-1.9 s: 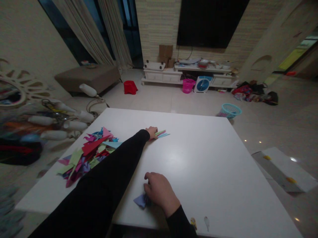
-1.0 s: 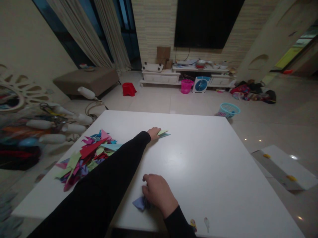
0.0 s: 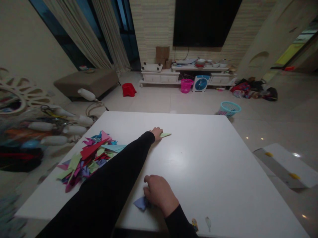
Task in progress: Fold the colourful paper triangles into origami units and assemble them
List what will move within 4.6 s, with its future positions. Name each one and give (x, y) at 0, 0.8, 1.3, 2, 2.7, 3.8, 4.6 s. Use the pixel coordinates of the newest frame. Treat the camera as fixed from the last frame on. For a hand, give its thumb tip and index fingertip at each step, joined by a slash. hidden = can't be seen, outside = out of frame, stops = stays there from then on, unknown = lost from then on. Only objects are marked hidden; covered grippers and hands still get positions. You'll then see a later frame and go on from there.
light green folded paper plane: (164, 135) (159, 134) (151, 134) stops
red folded paper plane: (91, 150) (91, 150) (91, 150) (94, 146) (142, 171) (134, 180) (141, 169)
left hand: (162, 139)/(162, 133) (155, 136)/(156, 134) (144, 135)/(146, 127) (99, 151)/(99, 146) (155, 171)/(155, 162) (150, 175)/(153, 166) (148, 159)/(150, 163)
right hand: (147, 188)/(145, 184) (147, 189)/(145, 184) (147, 189)/(145, 184) (147, 189)/(145, 184) (161, 156)/(158, 160) (148, 166)/(152, 161) (155, 159)/(159, 155)

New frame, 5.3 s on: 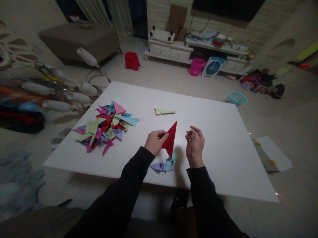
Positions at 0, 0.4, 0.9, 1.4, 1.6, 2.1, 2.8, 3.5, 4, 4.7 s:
left hand: (170, 134)/(170, 137) (169, 133)/(170, 136) (168, 134)/(169, 138) (168, 134)/(169, 135) (169, 134)/(171, 135) (176, 140)/(177, 133) (176, 138)/(173, 133) (178, 139)/(175, 134) (175, 138)/(174, 135) (174, 136)/(171, 135)
right hand: (192, 129)/(191, 127) (181, 129)/(177, 135) (174, 135)/(176, 133) (173, 133)/(173, 137) (171, 135)/(175, 134) (174, 133)/(176, 133) (174, 131)/(175, 133) (176, 132)/(176, 133) (174, 133)/(176, 133) (174, 134)/(175, 133)

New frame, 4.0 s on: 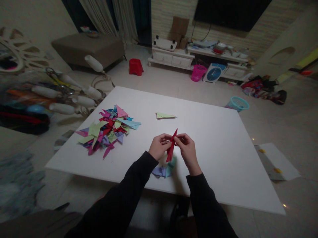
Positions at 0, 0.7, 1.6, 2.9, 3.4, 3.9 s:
right hand: (174, 138)/(176, 138) (174, 139)/(175, 138) (177, 137)/(176, 139) (174, 140)/(176, 141) (190, 135)/(191, 136) (176, 140)/(178, 146)

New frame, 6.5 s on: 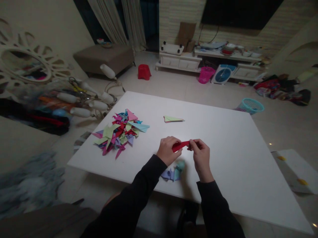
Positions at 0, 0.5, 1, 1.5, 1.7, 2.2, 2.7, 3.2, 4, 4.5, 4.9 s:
red folded paper plane: (180, 145) (170, 136) (178, 117) (176, 121) (170, 119) stops
light blue folded paper plane: (141, 127) (141, 127) (141, 127) (141, 127) (143, 127) (148, 129) (176, 145) (171, 140) (181, 138) (183, 138) (186, 136)
left hand: (181, 149)/(182, 145) (170, 139)/(171, 136) (178, 119)/(177, 117) (172, 123)/(176, 120) (162, 121)/(165, 117) (148, 128)/(147, 128) (177, 139)/(173, 141) (171, 135)/(167, 136) (180, 142)/(175, 135) (182, 142)/(178, 138) (183, 147)/(179, 143)
right hand: (190, 139)/(190, 143) (190, 145)/(189, 146) (187, 146)/(185, 148) (185, 148)/(183, 150) (185, 148)/(183, 150) (182, 148)/(180, 150) (185, 141)/(180, 147) (174, 149)/(175, 150) (177, 147)/(180, 148) (181, 146)/(184, 146) (185, 142)/(187, 142)

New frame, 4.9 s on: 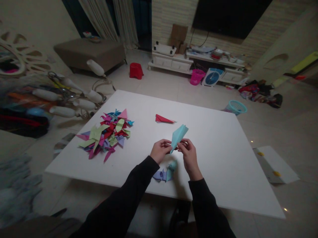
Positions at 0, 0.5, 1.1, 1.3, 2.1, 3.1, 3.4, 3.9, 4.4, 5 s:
light blue folded paper plane: (178, 136) (178, 133) (184, 136) (184, 136) (183, 134) (178, 135) (178, 134) (179, 135) (179, 135) (185, 136)
left hand: (175, 148)/(171, 144) (174, 145)/(169, 142) (176, 146)/(174, 143) (179, 150)/(175, 144) (179, 150)/(178, 146) (176, 144)/(172, 141) (177, 145)/(170, 142) (178, 147)/(171, 143) (177, 147)/(174, 146) (178, 149)/(174, 146)

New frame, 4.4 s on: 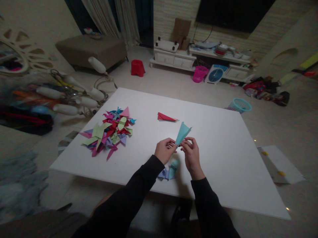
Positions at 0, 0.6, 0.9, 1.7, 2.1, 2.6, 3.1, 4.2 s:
light blue folded paper plane: (182, 134) (189, 135) (193, 135) (195, 138) (178, 137) (162, 112) (161, 117) (105, 120)
left hand: (181, 146)/(177, 145) (181, 148)/(177, 145) (180, 150)/(177, 146) (174, 158)/(174, 153) (166, 157)/(170, 154) (163, 151)/(166, 148) (166, 154)/(170, 150) unknown
right hand: (181, 142)/(186, 140) (183, 141)/(186, 144) (187, 140)/(190, 144) (190, 145)/(194, 146) (181, 141)/(183, 138) (164, 115)/(164, 117) (166, 121)/(165, 119) (123, 149)/(125, 140)

